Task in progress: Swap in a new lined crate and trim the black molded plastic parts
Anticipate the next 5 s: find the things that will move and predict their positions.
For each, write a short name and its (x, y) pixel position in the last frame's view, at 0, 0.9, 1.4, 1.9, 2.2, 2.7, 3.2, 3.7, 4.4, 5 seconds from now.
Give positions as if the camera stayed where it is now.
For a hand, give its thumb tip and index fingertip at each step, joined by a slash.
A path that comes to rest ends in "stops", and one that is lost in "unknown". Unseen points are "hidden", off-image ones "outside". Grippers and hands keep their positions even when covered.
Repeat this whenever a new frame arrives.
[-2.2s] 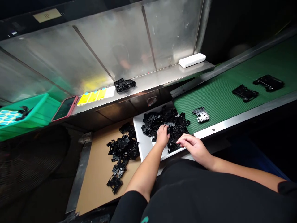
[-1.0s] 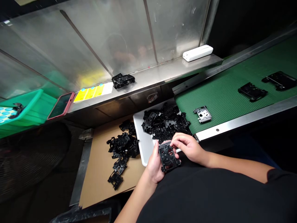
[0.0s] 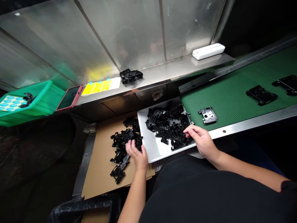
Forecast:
black molded plastic plate: hidden (171, 149) (181, 161) (124, 149) (124, 155) (126, 162) stops
black molded plastic plate: hidden hidden hidden hidden hidden hidden (174, 143) (176, 143) (184, 158) (184, 153)
small trimming knife: (185, 134) (181, 135) (180, 144) (192, 139) (196, 137) (198, 137) (197, 136) (192, 137) (192, 140) (188, 149)
left hand: (144, 145)/(135, 140) (160, 136)/(171, 134) (163, 141)/(177, 138) (129, 147)/(119, 145) (129, 149)/(119, 149) (192, 139)/(181, 127) (172, 139)/(173, 136) (181, 144)/(176, 142) (179, 149)/(183, 143) (176, 143)/(180, 136)
right hand: (188, 131)/(184, 133) (184, 132)/(180, 136) (185, 140)/(180, 146) (197, 136)/(192, 139) (201, 135)/(196, 137) (204, 135)/(199, 137) (202, 133)/(196, 136) (196, 134)/(191, 137) (197, 136)/(192, 140) (192, 147)/(187, 151)

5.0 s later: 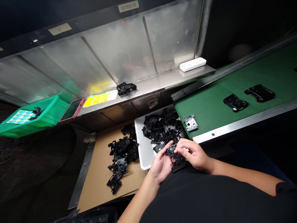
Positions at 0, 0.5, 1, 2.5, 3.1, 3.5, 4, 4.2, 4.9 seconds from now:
small trimming knife: (175, 152) hidden hidden (145, 167) (128, 177) (127, 176) (135, 172) (132, 173) (135, 171)
right hand: (179, 150)/(175, 154) (173, 160)/(172, 166) (171, 166)/(172, 171) (146, 164)/(146, 167) (127, 170)/(131, 173) (125, 168)/(129, 172) (135, 166)/(137, 170) (131, 167)/(134, 171) (135, 166)/(137, 170)

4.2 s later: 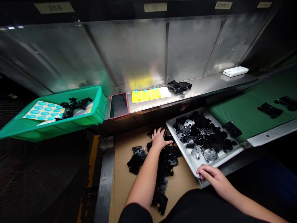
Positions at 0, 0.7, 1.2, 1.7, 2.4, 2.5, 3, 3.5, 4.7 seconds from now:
small trimming knife: (199, 177) (202, 175) (200, 174) (204, 175) (203, 175) (203, 175) (201, 176) hidden hidden
left hand: (170, 142)/(164, 131) (163, 144)/(162, 140) (173, 142)/(168, 133) (166, 145)/(162, 136) (184, 171)/(184, 155) (182, 170)/(183, 158) (166, 177)/(165, 168) (161, 131)/(156, 127) (147, 172)/(135, 160)
right hand: (200, 170)/(197, 175) (203, 169)/(200, 174) (201, 168)/(199, 173) (206, 168)/(203, 173) (203, 168)/(201, 174) (203, 169)/(201, 175) (201, 169)/(199, 175) (204, 173)/(201, 178) (205, 170)/(202, 175)

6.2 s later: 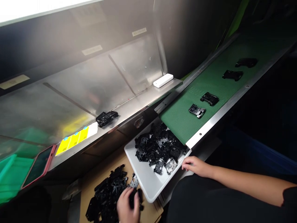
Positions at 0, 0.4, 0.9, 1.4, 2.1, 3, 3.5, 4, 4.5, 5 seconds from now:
right hand: (183, 166)/(183, 170) (191, 162)/(191, 166) (188, 156)/(187, 161) (184, 157)/(184, 162) (181, 158)/(181, 163) (185, 158)/(185, 163) (180, 158)/(180, 163) (179, 160)/(180, 165) (179, 159)/(180, 164) (183, 159)/(183, 165)

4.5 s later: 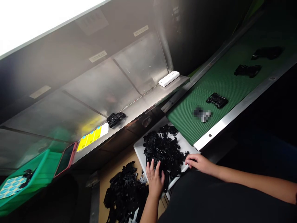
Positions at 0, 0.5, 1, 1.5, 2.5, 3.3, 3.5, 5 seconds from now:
black molded plastic part: (203, 114) (203, 114) (203, 114) (203, 114) (203, 114) (203, 114) (203, 114) (198, 148)
left hand: (159, 172)/(160, 162) (178, 173)/(180, 164) (174, 137)/(174, 133) unknown
right hand: (186, 161)/(186, 165) (189, 161)/(190, 166) (198, 163)/(197, 168) (204, 164)/(203, 170) (188, 166)/(187, 168) (190, 164)/(189, 167) (192, 167)/(189, 170) (216, 151)/(212, 154)

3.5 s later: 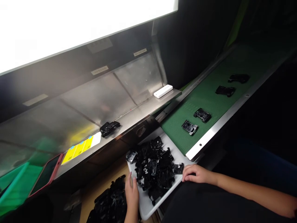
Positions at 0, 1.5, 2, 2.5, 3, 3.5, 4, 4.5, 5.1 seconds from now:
black molded plastic part: (189, 128) (185, 156) (126, 189) hidden hidden hidden hidden hidden hidden
black molded plastic part: (202, 115) (202, 115) (202, 115) (202, 115) (203, 114) (233, 131) (220, 145) (209, 145) (190, 146)
right hand: (186, 178)/(183, 182) (207, 160)/(203, 164) (194, 169)/(192, 173) (202, 165)/(198, 169) (228, 162)/(223, 165) (237, 137)/(231, 141) (215, 149)/(210, 153) (205, 150)/(202, 154) (190, 157)/(188, 161)

